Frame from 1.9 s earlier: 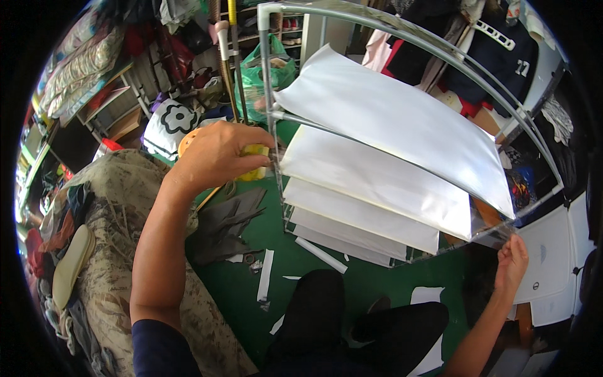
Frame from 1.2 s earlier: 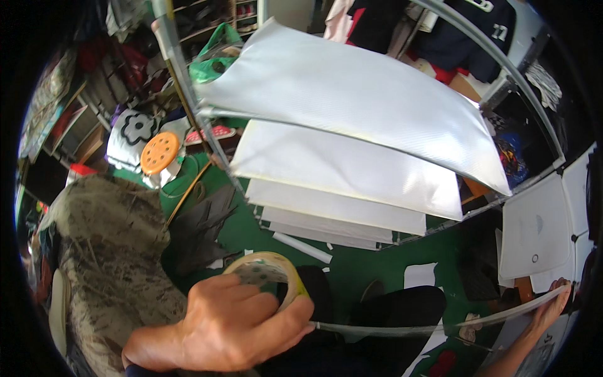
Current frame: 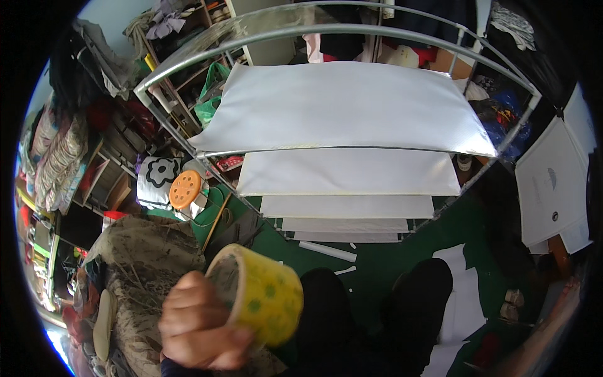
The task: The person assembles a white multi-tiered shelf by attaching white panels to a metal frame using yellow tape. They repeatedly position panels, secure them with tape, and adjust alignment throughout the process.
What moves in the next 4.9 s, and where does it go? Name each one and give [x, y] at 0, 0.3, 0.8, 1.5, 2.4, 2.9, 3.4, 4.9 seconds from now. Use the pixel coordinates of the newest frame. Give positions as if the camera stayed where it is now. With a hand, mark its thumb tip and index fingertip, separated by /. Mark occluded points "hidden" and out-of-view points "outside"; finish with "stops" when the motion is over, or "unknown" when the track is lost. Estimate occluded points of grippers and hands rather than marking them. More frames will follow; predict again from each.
yellow tape roll: [253, 295] [282, 221] [294, 235] [337, 268] stops
long strip of clear tape: [484, 329] [502, 317] [512, 309] hidden [416, 164] [399, 194] [372, 185] [364, 172]
left hand: [263, 343]/[245, 336] [295, 232]/[294, 226] [294, 234]/[293, 227] [365, 358]/[350, 356] [199, 167]/[201, 172] [206, 170]/[206, 174] [202, 161]/[199, 167] [203, 150]/[199, 161]

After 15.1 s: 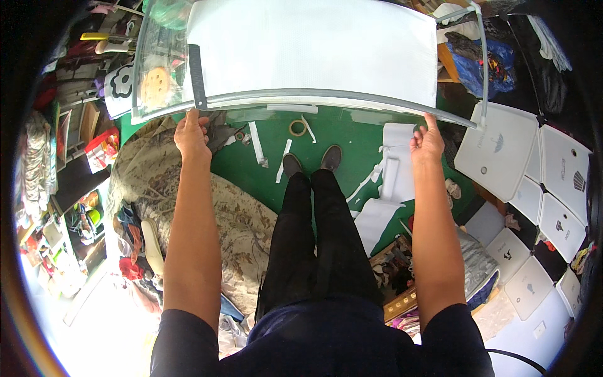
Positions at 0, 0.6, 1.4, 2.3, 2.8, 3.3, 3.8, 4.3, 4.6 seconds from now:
long strip of clear tape: [311, 107] [310, 106] [303, 105] [294, 106] [290, 105] [288, 106] [292, 104] [298, 111] [302, 110]
left hand: [196, 109]/[198, 114] [195, 109]/[199, 117] [197, 109]/[204, 118] [198, 108]/[204, 114] [196, 109]/[199, 113] [206, 106]/[203, 113] [196, 107]/[198, 112] [207, 108]/[212, 110] [201, 111]/[206, 111]
right hand: [426, 112]/[423, 121] [356, 100]/[359, 113] [305, 98]/[309, 112] [256, 98]/[263, 111] [229, 98]/[236, 112] [213, 102]/[223, 114] [294, 103]/[295, 111] [379, 107]/[374, 111] [382, 112]/[379, 112]

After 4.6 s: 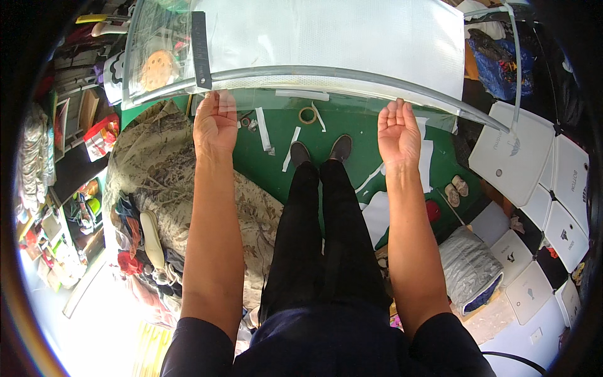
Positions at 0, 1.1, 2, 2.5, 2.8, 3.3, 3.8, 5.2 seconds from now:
long strip of clear tape: [323, 96] [324, 102] [321, 102] [320, 102] [318, 101] [323, 97] [353, 99] [378, 105]
left hand: [207, 93]/[212, 93] [209, 101]/[207, 108] [203, 96]/[201, 101] [198, 93]/[196, 101] [192, 102]/[193, 96] [193, 97]/[194, 94] [225, 109]/[219, 109] [396, 112]/[418, 85]
right hand: [408, 105]/[405, 105] [407, 110]/[404, 108] [408, 110]/[404, 111] [406, 109]/[404, 110] [404, 108]/[402, 107] [402, 108]/[403, 108] [402, 110]/[398, 108] [417, 116]/[412, 114]

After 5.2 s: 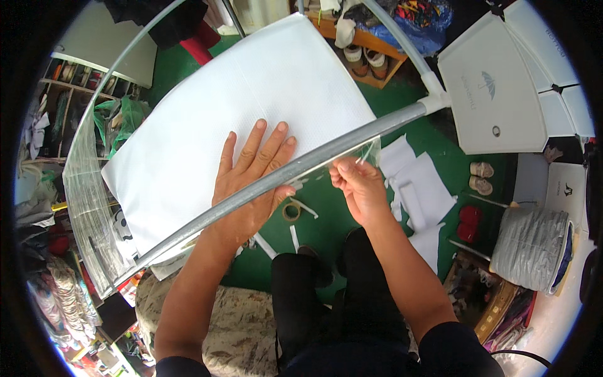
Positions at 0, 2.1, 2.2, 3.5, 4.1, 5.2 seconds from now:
long strip of clear tape: [278, 193] [246, 186] [247, 185] [235, 179] [220, 193] [213, 187]
left hand: [294, 189]/[294, 139] [336, 153]/[332, 103] [342, 149]/[338, 100] [236, 216]/[224, 212] [197, 219]/[201, 221] [193, 217]/[192, 214]
right hand: [342, 164]/[337, 166] [313, 148]/[309, 151] [313, 148]/[310, 151] [320, 146]/[317, 147] [326, 140]/[326, 145] [332, 135]/[331, 139]

